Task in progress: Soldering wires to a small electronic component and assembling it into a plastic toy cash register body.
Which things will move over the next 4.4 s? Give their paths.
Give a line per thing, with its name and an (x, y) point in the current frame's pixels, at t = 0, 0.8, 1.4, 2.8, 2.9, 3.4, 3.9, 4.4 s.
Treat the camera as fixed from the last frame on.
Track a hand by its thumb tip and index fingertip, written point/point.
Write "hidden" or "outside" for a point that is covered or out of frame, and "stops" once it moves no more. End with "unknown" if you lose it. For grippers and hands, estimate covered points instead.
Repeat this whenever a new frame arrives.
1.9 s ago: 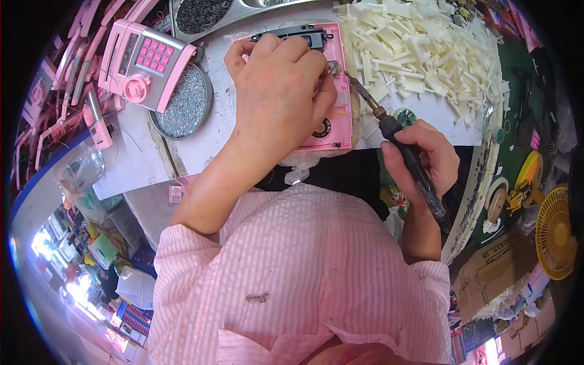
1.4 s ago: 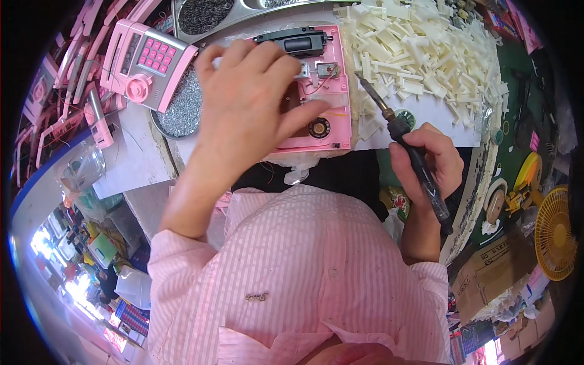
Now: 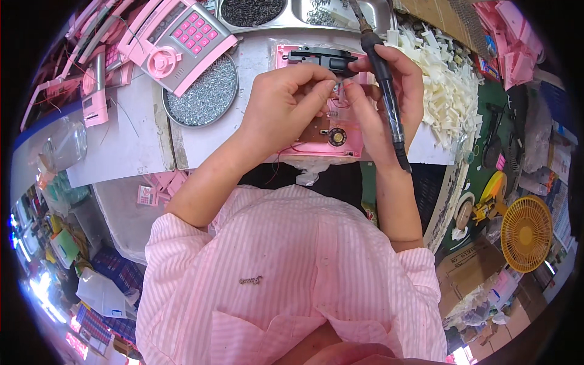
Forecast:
black soldering iron: (380, 68) (398, 135) (386, 130) (384, 128) (382, 129) (386, 134) (386, 134) (383, 126)
thin red wire: (336, 88) (332, 75) (325, 73) (324, 72) (324, 72) (323, 71) (320, 72) (317, 72)
left hand: (329, 87)/(332, 80) (319, 81)/(315, 78) (316, 77)/(311, 77) stops
right hand: (350, 82)/(375, 49) (388, 143)/(405, 121) (374, 135)/(388, 117) (367, 134)/(383, 119) (366, 135)/(381, 120) (372, 140)/(388, 124) (369, 137)/(385, 121) (366, 131)/(380, 114)

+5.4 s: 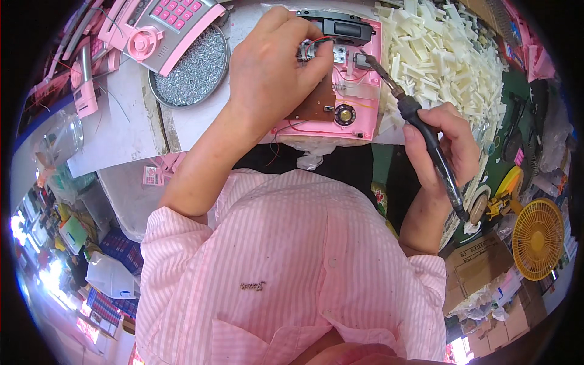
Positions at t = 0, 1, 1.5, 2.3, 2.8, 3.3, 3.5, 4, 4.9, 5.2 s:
black soldering iron: (418, 121) (463, 153) (420, 172) (414, 167) (432, 175) (415, 172) (414, 171) (480, 188) hidden hidden
thin red wire: (322, 39) (307, 41) stops
left hand: (323, 42)/(313, 38) (345, 106)/(349, 98) (339, 107)/(349, 99) (341, 113)/(352, 103) (336, 111)/(352, 104) (331, 118)/(350, 109) (335, 121)/(354, 108) (328, 121)/(347, 109) (338, 108)/(346, 99) (326, 119)/(350, 99)
right hand: (405, 128)/(425, 114) (454, 158)/(477, 150) (412, 175)/(425, 162) (400, 167)/(414, 155) (420, 177)/(435, 165) (403, 176)/(417, 163) (401, 173)/(414, 160) (481, 195)/(487, 187) (521, 179)/(518, 165) (381, 145)/(386, 125)

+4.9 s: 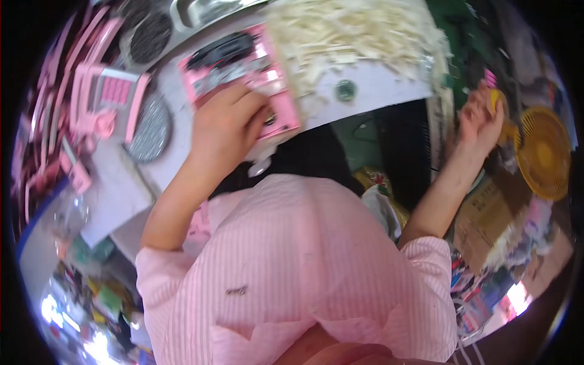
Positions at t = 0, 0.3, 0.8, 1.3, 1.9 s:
left hand: (262, 113)/(264, 103) (255, 127)/(262, 102) (245, 88)/(243, 72) (233, 88)/(241, 77) (239, 119)/(247, 76)
right hand: (495, 96)/(486, 84) (314, 127)/(305, 107) (298, 81)/(298, 69) (275, 61)/(286, 56) (286, 70)/(286, 57)

